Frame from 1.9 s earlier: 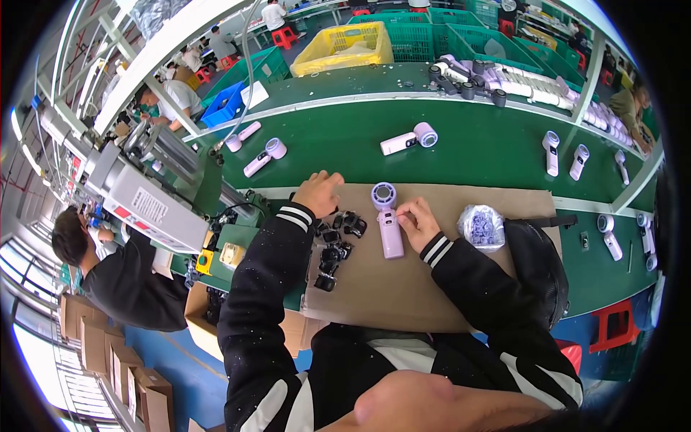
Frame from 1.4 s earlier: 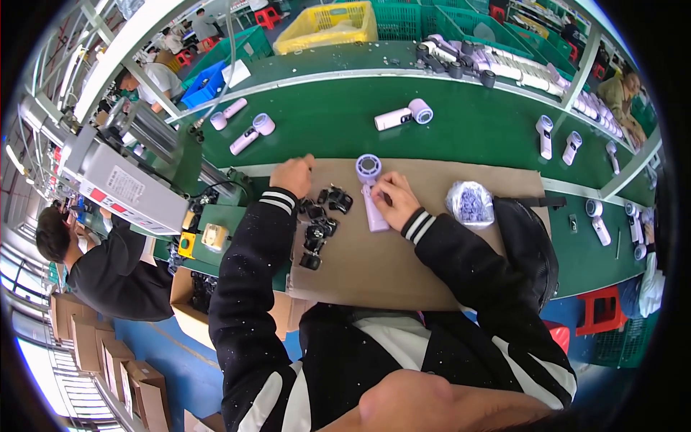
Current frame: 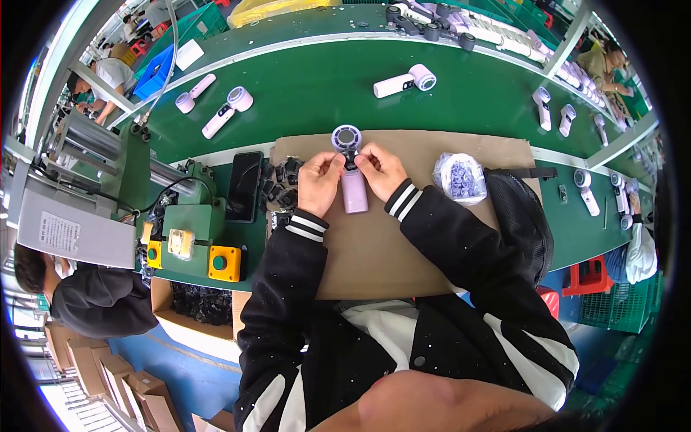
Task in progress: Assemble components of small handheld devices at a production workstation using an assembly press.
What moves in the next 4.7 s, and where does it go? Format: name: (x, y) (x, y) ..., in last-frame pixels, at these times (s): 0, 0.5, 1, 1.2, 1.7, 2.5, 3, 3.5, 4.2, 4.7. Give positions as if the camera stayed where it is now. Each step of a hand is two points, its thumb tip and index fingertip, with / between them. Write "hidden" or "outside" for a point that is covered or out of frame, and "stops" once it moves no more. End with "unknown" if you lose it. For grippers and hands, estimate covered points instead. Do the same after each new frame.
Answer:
lilac handheld fan: (352, 173) (354, 170) (380, 131) (378, 132) (373, 135) (373, 140) (365, 121) (386, 80) stops
small black display cover: (350, 160) (355, 164) (381, 134) (378, 137) (374, 140) (368, 125) (365, 116) (386, 76) stops
left hand: (340, 160)/(344, 162) (344, 166)/(334, 166) (370, 148)/(364, 127) (367, 148)/(361, 126) (369, 151)/(363, 128) (365, 150)/(361, 141) (359, 138)/(346, 123) (370, 140)/(357, 121) (296, 233)/(288, 192) (326, 240)/(303, 203)
right hand: (363, 164)/(363, 162) (366, 166)/(370, 161) (383, 146)/(385, 126) (383, 146)/(383, 125) (384, 146)/(381, 125) (375, 147)/(372, 137) (373, 145)/(368, 154) (393, 117)/(398, 98) (468, 174)/(468, 172) (468, 151)/(467, 147)

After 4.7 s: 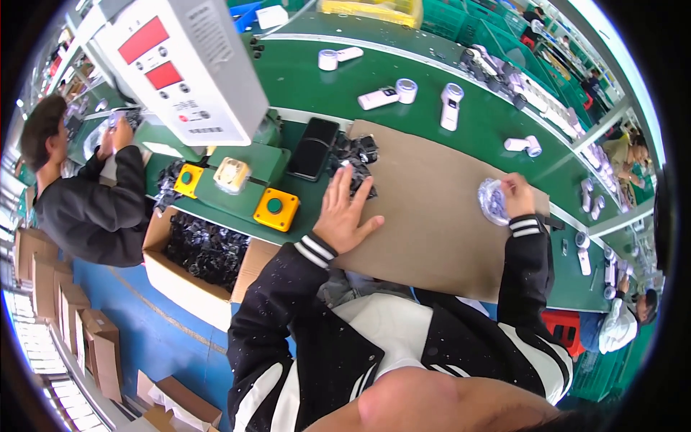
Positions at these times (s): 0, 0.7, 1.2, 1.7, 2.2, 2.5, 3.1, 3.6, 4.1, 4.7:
lilac handheld fan: (339, 57) (339, 57) (363, 54) (378, 92) (432, 180) stops
small black display cover: hidden hidden hidden hidden hidden hidden (423, 153) (422, 166) (424, 166) (428, 168)
left hand: (378, 219)/(368, 180) (373, 116)/(367, 93) (344, 74)/(337, 57) (339, 83)/(350, 70) (407, 162)/(426, 160) (375, 174)/(388, 165) (414, 161)/(422, 148) (416, 168)/(424, 158) (417, 166)/(421, 154) (419, 167)/(419, 160)
right hand: (504, 186)/(504, 183) (429, 177)/(426, 172) (421, 182)/(420, 179) (421, 179)/(422, 176) (440, 163)/(441, 161) (427, 177)/(428, 176) (429, 178)/(427, 176) (427, 182)/(429, 175) (427, 178)/(430, 173) (435, 174)/(437, 180)

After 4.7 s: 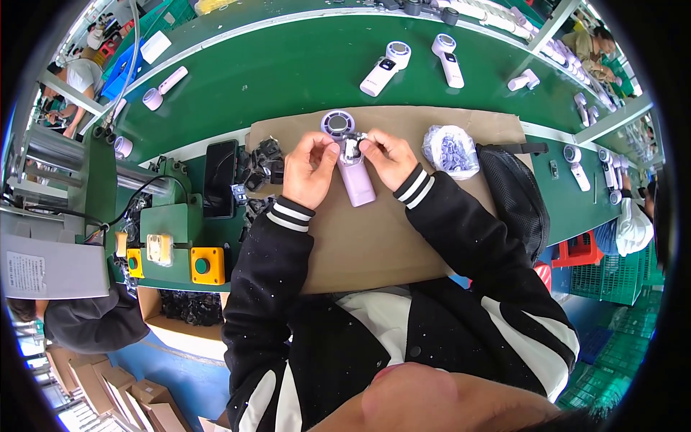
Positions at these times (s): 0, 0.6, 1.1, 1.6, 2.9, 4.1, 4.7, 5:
lilac handheld fan: (350, 162) (350, 162) (348, 160) (354, 143) (338, 120) (429, 47) stops
small black display cover: (351, 147) (354, 149) (344, 154) (356, 140) (340, 114) (430, 43) stops
left hand: (338, 152)/(334, 145) (338, 157)/(334, 155) (341, 156)/(328, 155) (353, 155)/(347, 134) (337, 132)/(331, 118) (378, 164)/(376, 148) (386, 159)/(387, 145) (382, 148)/(383, 136)
right hand: (363, 150)/(368, 155) (367, 149)/(371, 156) (362, 150)/(364, 147) (368, 148)/(363, 132) (357, 163)/(349, 154) (455, 140)/(449, 133) (454, 128)/(456, 127) (472, 111)/(473, 115)

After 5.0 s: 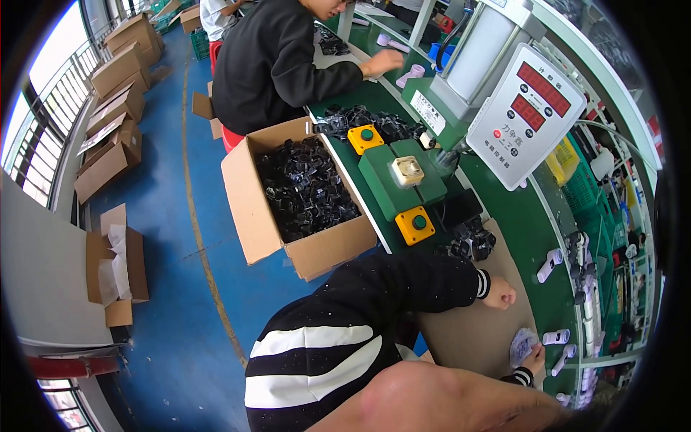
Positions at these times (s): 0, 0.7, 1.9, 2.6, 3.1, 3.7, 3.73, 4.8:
lilac handheld fan: (521, 164) (521, 164) (523, 192) (523, 294) (509, 298) stops
left hand: (503, 307)/(507, 304) (495, 295)/(502, 293) (503, 188)/(503, 175) (504, 263)/(514, 268) (480, 240)/(485, 240) (525, 291)/(531, 289) (524, 293)/(530, 290) (515, 295)/(515, 287)
right hand: (536, 346)/(533, 348) (495, 305)/(496, 300) (490, 305)/(490, 304) (494, 300)/(496, 297) (499, 293)/(501, 290) (514, 297)/(514, 293) (517, 298)/(516, 293) (519, 300)/(516, 299)

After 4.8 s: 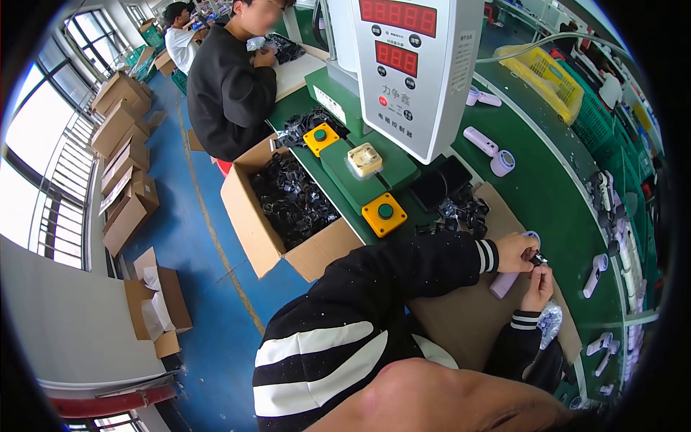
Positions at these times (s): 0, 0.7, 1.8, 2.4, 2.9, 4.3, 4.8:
lilac handheld fan: (511, 271) (514, 267) (541, 256) (547, 257) (544, 258) (550, 267) (554, 248)
small black display cover: (539, 260) (521, 264) (529, 259) (532, 262) (541, 263) hidden (551, 245)
left hand: (529, 267)/(528, 257) (521, 257)/(508, 250) (518, 259)/(533, 244) (522, 265)/(534, 248) (529, 264)/(541, 248) (536, 270)/(541, 260) (529, 265)/(532, 242)

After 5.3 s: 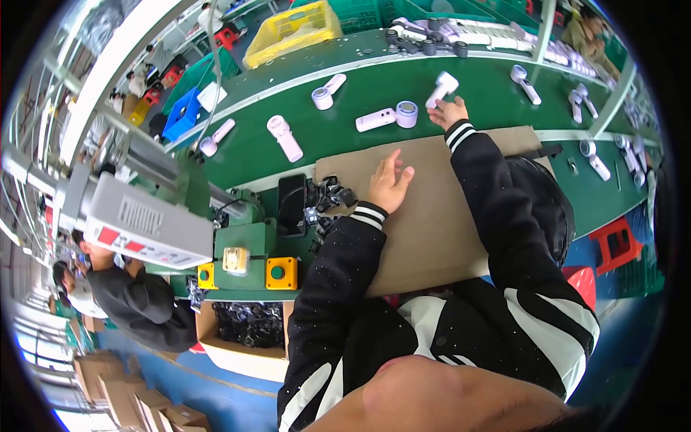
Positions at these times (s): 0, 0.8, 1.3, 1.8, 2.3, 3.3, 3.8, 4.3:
lilac handheld fan: (387, 117) (405, 117) (400, 184) (406, 189) stops
small black display cover: hidden hidden hidden hidden (335, 171) (396, 158) (405, 165) (417, 165)
tiny purple button: hidden hidden hidden (442, 166) (423, 177) hidden hidden hidden
left hand: (410, 174)/(398, 155) (393, 123)/(392, 106) (411, 199)/(378, 176) (319, 188)/(320, 176) (335, 184)/(332, 174) (395, 167)/(394, 148) (399, 176)/(400, 157) (406, 182)/(401, 168)
right hand: (447, 97)/(445, 94) (465, 168)/(466, 165) (469, 158)/(468, 157) (445, 168)/(438, 162) (427, 179)/(424, 176) (412, 183)/(414, 178) (415, 177)/(417, 175) (427, 171)/(427, 176)

